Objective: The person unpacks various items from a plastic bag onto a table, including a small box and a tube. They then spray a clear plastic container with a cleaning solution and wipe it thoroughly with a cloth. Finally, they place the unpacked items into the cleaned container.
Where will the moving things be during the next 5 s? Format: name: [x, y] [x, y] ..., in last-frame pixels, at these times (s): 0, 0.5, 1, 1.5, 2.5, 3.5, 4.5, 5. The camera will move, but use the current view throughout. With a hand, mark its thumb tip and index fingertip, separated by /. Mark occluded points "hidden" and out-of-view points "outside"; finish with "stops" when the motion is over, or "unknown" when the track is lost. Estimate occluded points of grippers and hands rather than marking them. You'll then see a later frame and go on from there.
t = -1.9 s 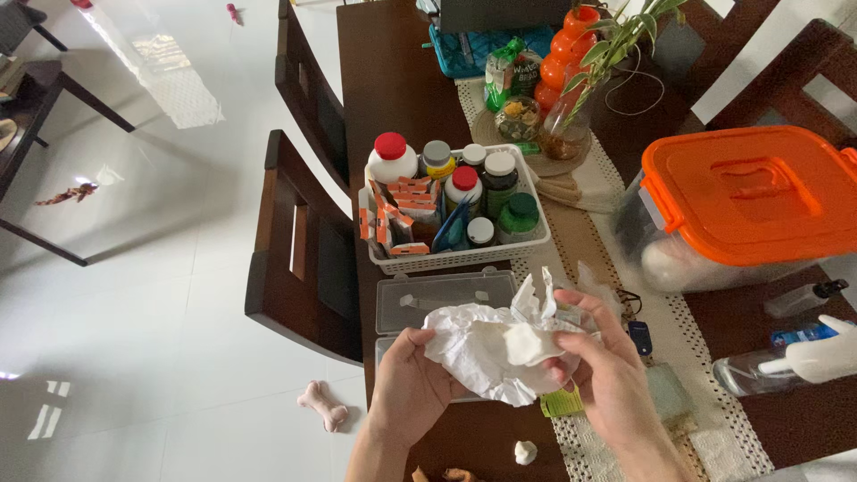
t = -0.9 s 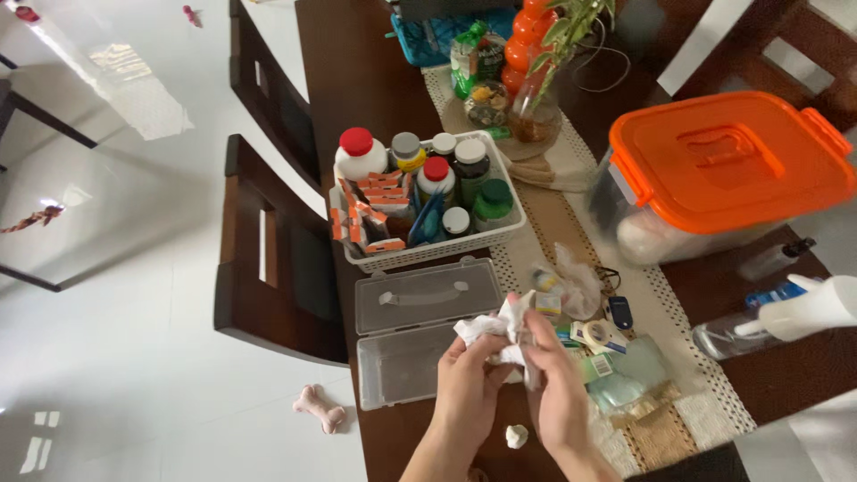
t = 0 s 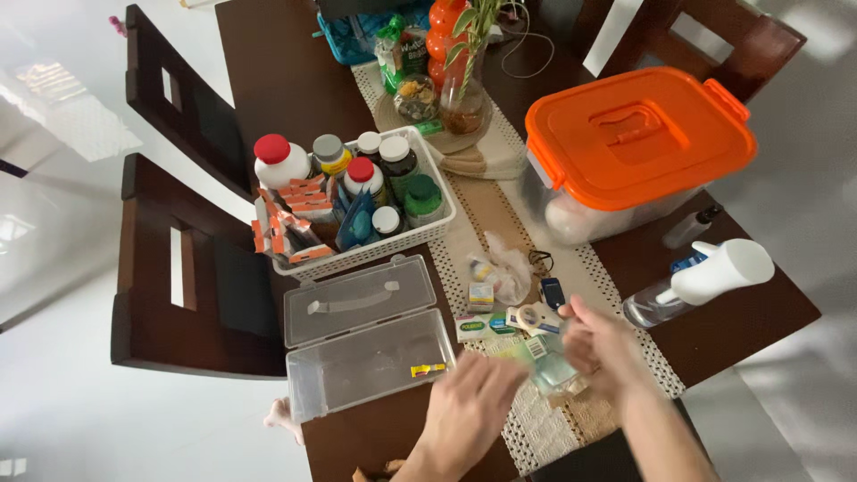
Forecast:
small yellow tube: [427, 370] [427, 370] [427, 370] [434, 342] [498, 350] stops
clear plastic container with hinged lid: [367, 337] [367, 337] [367, 337] [367, 337] [374, 338] [324, 377] [306, 399] [304, 397]
clear spray bottle with white top: [698, 284] [698, 284] [698, 284] [698, 284] [698, 284] [373, 455] [417, 481] [391, 481]
left hand: [515, 386]/[517, 377] [530, 325]/[526, 301] [405, 362]/[405, 360] [414, 349]/[414, 347] [311, 388]/[278, 372] [214, 419]/[245, 357] [192, 424]/[233, 362] [191, 424]/[233, 362]
right hand: [572, 293]/[568, 325] [611, 314]/[613, 339] [559, 370]/[577, 317] [511, 331]/[517, 308] [672, 313]/[737, 326] [349, 470]/[342, 427] outside/[389, 452] outside/[370, 461]

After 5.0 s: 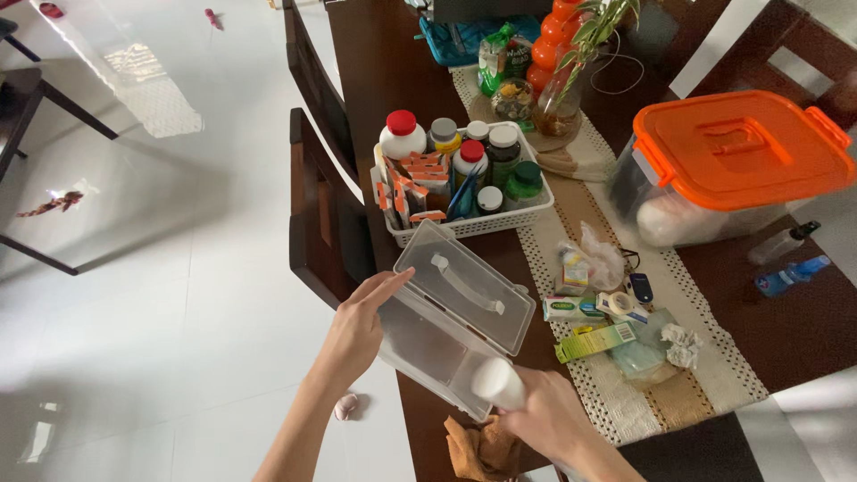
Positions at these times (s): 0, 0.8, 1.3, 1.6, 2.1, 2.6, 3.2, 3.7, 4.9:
clear plastic container with hinged lid: [450, 319] [451, 317] [449, 317] [445, 325] [422, 350] [418, 345] [455, 355] [469, 325] [460, 330]
clear spray bottle with white top: [520, 404] [509, 397] [511, 398] [558, 360] [545, 349] [582, 407] [579, 395] [678, 360] [768, 281]
left hand: [368, 318]/[411, 271] [367, 318]/[413, 271] [365, 316]/[410, 271] [366, 318]/[413, 275] [336, 334]/[396, 294] [328, 338]/[387, 292] [377, 336]/[429, 303] [385, 348]/[409, 288] [433, 386]/[404, 336]
right hand: [505, 416]/[498, 386] [489, 400]/[487, 381] [494, 411]/[488, 370] [527, 358]/[509, 330] [513, 351]/[496, 321] [555, 408]/[559, 400] [547, 405]/[523, 378] [655, 347]/[662, 331] [466, 426]/[471, 414]

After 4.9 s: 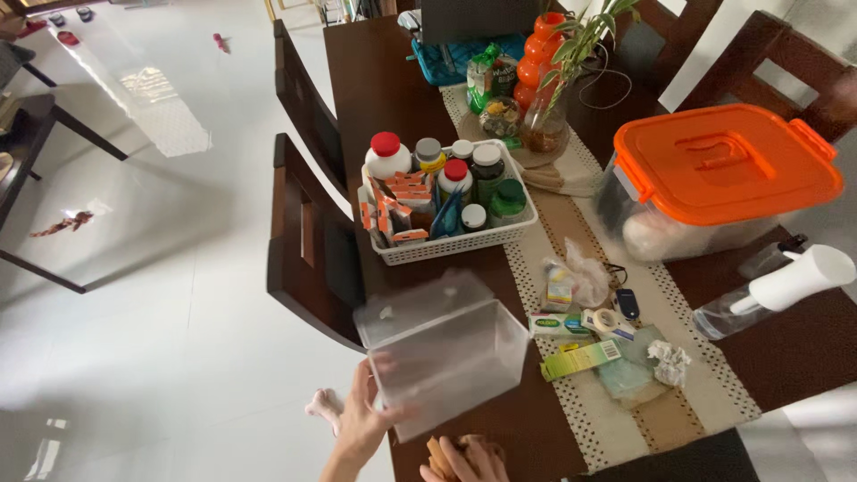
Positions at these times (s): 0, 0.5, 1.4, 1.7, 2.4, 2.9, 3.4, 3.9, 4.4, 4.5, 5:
clear plastic container with hinged lid: [442, 351] [462, 373] [405, 381] [422, 367] [470, 383] [457, 388] [459, 408] [438, 414] [437, 407] [451, 404] [429, 405]
brown cloth: [463, 457] [404, 387] [574, 308] [454, 417] [383, 343] [406, 398] [392, 351] [419, 333] [428, 324] [375, 346] [483, 312]
left hand: [410, 408]/[386, 356] [339, 408]/[360, 367] [326, 378]/[331, 351] [375, 453]/[372, 365] [351, 351]/[393, 328] [334, 347]/[400, 329] [401, 397]/[406, 357] [376, 380]/[381, 349] [375, 377]/[380, 340] [379, 379]/[382, 341] [359, 380]/[368, 349]
right hand: [447, 450]/[452, 437] [361, 424]/[369, 378] [581, 309]/[578, 296] [382, 433]/[394, 414] [383, 391]/[376, 361] [411, 414]/[402, 402] [397, 361]/[383, 357] [436, 355]/[407, 345] [434, 347]/[411, 342] [389, 363]/[366, 355] [491, 340]/[471, 317]

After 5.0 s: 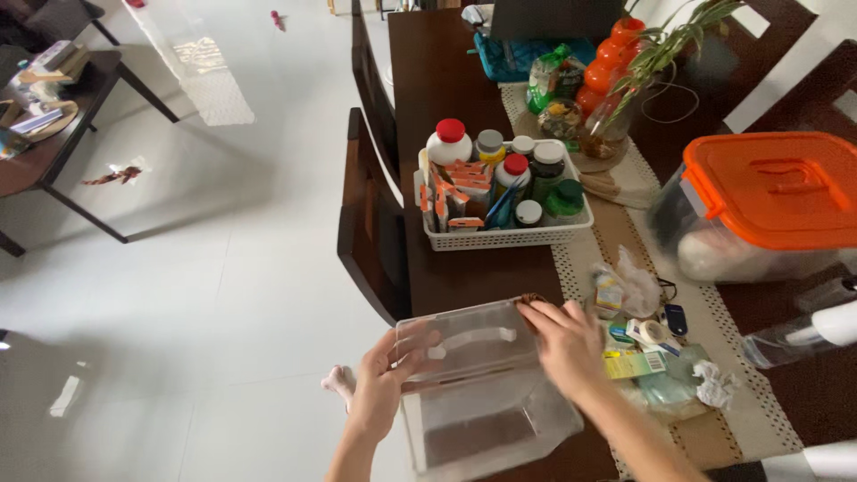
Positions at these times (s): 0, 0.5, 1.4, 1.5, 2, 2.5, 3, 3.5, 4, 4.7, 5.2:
clear plastic container with hinged lid: [482, 386] [496, 376] [490, 377] [490, 378] [484, 383] [487, 374] [502, 366] [474, 347] [470, 323] [481, 320] [507, 356]
brown cloth: [533, 305] [441, 391] [501, 322] [498, 318] [535, 342] [523, 342] [446, 366] [493, 416] [555, 342] [493, 357] [538, 326]
left hand: [415, 352]/[425, 324] [423, 355]/[425, 329] [426, 359]/[431, 328] [427, 357]/[432, 327] [421, 361]/[427, 331] [426, 355]/[430, 330] [418, 337]/[437, 318] [404, 334]/[414, 315] [460, 377]/[418, 345] [444, 322]/[450, 364] [433, 291]/[454, 344]
right hand: [541, 333]/[524, 307] [460, 396]/[443, 380] [495, 329]/[489, 309] [489, 336]/[484, 320] [532, 320]/[523, 309] [519, 348]/[513, 337] [452, 376]/[450, 356] [478, 392]/[471, 389] [574, 330]/[555, 321] [461, 385]/[479, 340] [492, 317]/[496, 302]

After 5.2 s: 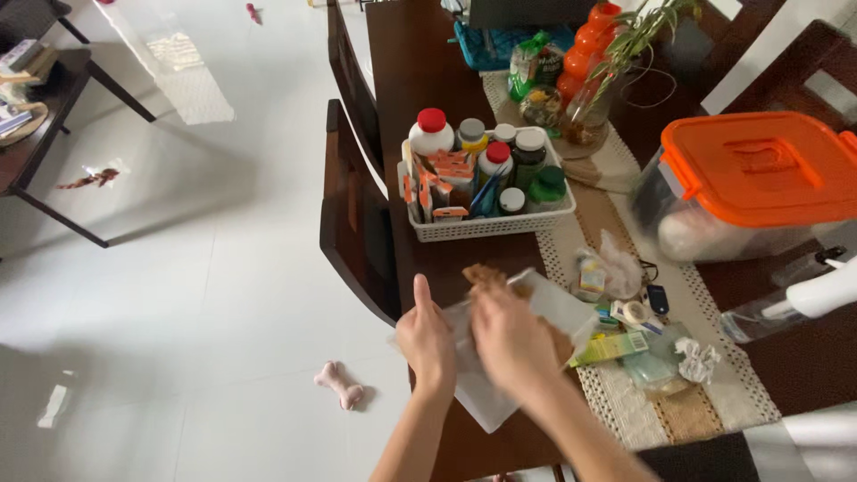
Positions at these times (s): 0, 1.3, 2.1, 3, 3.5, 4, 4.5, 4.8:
clear plastic container with hinged lid: [493, 345] [491, 291] [485, 268] [490, 345] [529, 289] [494, 324] [504, 325] [520, 319]
brown cloth: [522, 315] [527, 342] [517, 277] [590, 297] [540, 349] [592, 348] [488, 357] [493, 388]
left hand: [418, 284]/[440, 336] [445, 310]/[463, 317] [439, 319]/[464, 315] [414, 334]/[425, 356] [415, 323]/[468, 335] [399, 315]/[442, 312] [443, 306]/[458, 315] [452, 292]/[464, 281]
right hand: [476, 307]/[480, 293] [548, 326]/[545, 297] [477, 323]/[473, 280] [535, 229]/[507, 249] [535, 319]/[529, 327] [585, 329]/[584, 271] [485, 359]/[470, 326] [472, 390]/[452, 359]

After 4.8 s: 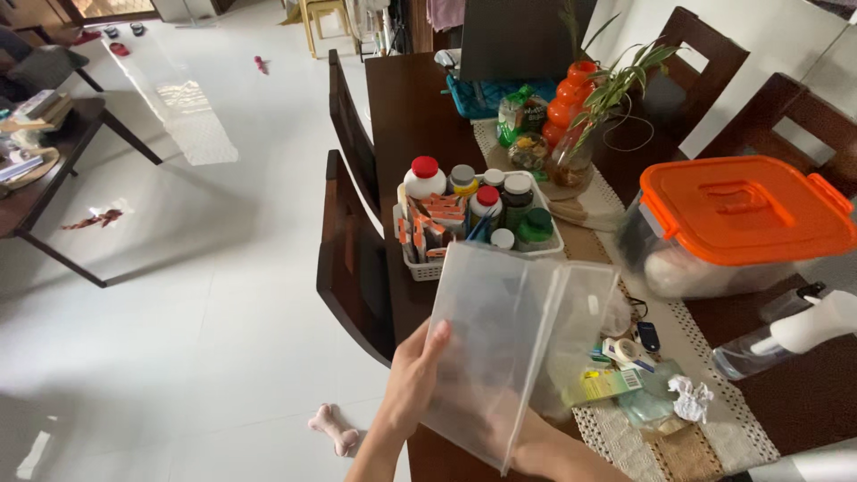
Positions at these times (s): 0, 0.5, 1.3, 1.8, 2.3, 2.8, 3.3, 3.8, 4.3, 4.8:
clear plastic container with hinged lid: [512, 351] [508, 341] [520, 318] [534, 331] [537, 349] [518, 342] [512, 353] [506, 356] [497, 332] [480, 339]
brown cloth: [489, 422] [511, 438] [519, 399] [556, 395] [576, 346] [587, 335] [646, 358] [549, 333] [515, 404] [520, 447]
left hand: [445, 325]/[456, 315] [441, 316]/[455, 316] [435, 306]/[461, 316] [482, 308]/[468, 276] [490, 334]/[475, 303] [478, 320]/[461, 301] [416, 322]/[460, 340] [440, 319]/[458, 335] [434, 305]/[453, 313] [407, 308]/[430, 323]
right hand: [468, 424]/[448, 393] [492, 414]/[475, 400] [511, 366]/[496, 353] [544, 322]/[505, 324] [612, 284]/[548, 287] [585, 296]/[569, 297] [663, 287]/[637, 266] [495, 322]/[479, 306] [453, 406]/[437, 387] [518, 431]/[494, 419]

